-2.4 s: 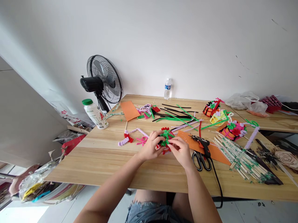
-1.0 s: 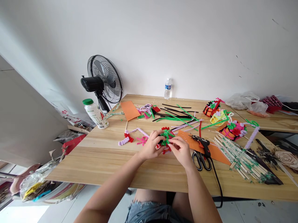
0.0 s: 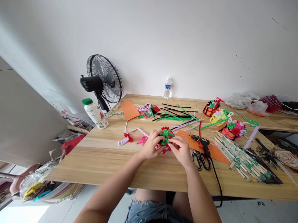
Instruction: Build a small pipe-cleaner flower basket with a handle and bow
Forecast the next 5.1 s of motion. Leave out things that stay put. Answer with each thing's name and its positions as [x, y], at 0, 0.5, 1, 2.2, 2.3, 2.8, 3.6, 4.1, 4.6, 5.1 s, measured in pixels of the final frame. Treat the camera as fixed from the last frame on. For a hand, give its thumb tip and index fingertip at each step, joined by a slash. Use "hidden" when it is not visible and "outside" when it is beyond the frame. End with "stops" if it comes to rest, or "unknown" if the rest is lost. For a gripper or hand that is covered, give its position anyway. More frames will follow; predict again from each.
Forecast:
red and pink pipe-cleaner flower basket: [165, 139] [165, 140] [165, 140] [165, 140] [165, 140] [165, 140] [164, 146] stops
left hand: [164, 145]/[166, 141] [164, 146]/[166, 141] [164, 145]/[166, 141] [164, 146]/[165, 140] [164, 146]/[166, 138] [161, 146]/[155, 133] [154, 144]/[157, 131] [157, 145]/[160, 137] [157, 145]/[160, 137] [157, 145]/[158, 133]
right hand: [170, 143]/[167, 141] [170, 143]/[167, 141] [170, 143]/[167, 141] [171, 143]/[168, 141] [171, 144]/[168, 141] [176, 141]/[172, 134] [175, 150]/[175, 141] [172, 148]/[171, 139] stops

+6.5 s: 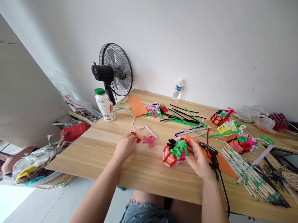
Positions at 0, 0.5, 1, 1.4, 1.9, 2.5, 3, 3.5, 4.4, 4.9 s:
red and pink pipe-cleaner flower basket: [175, 152] [175, 155] [174, 154] [178, 157] [178, 158] [178, 158] stops
black hot glue gun: [212, 152] [212, 152] [212, 152] [211, 152] [220, 150] [224, 144] [210, 163] [194, 150] [190, 150] [189, 149]
orange paper mat: [206, 154] [206, 154] [206, 154] [206, 154] [200, 147] [199, 146] [203, 144] stops
left hand: [136, 138]/[138, 139] [147, 142]/[150, 142] [168, 149]/[173, 149] [169, 153]/[174, 152] stops
right hand: [185, 154]/[188, 139] [185, 154]/[186, 140] [191, 156]/[192, 143] [211, 161]/[212, 161] [216, 162]/[216, 154] [222, 157]/[219, 149] [209, 178]/[201, 168] [194, 156]/[193, 162] [189, 157]/[186, 152] [190, 157]/[187, 154]

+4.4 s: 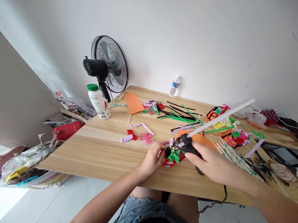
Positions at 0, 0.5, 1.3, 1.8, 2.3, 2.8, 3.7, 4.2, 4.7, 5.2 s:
black hot glue gun: [186, 145] [185, 144] [186, 144] [189, 144] [215, 140] [219, 144] [208, 148] stops
left hand: [164, 151]/[168, 149] [165, 150]/[169, 149] [165, 150]/[170, 148] [165, 150]/[170, 148] [165, 150]/[170, 148] [165, 151]/[170, 148] [165, 150]/[171, 148] [169, 153]/[174, 151] [169, 152]/[173, 152] [168, 161]/[176, 152]
right hand: [185, 152]/[182, 148] [186, 152]/[183, 149] [189, 150]/[192, 157] [190, 151]/[193, 158] [217, 145]/[209, 149] [217, 143]/[218, 148] [170, 158]/[174, 154] [177, 157]/[175, 156] stops

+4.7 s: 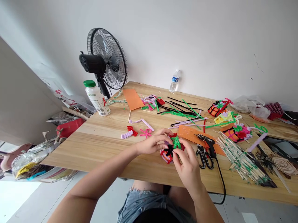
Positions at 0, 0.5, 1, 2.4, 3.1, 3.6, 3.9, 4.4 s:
left hand: [169, 148]/[173, 147] [168, 156]/[175, 147] [171, 152]/[174, 146] [173, 156]/[176, 146] stops

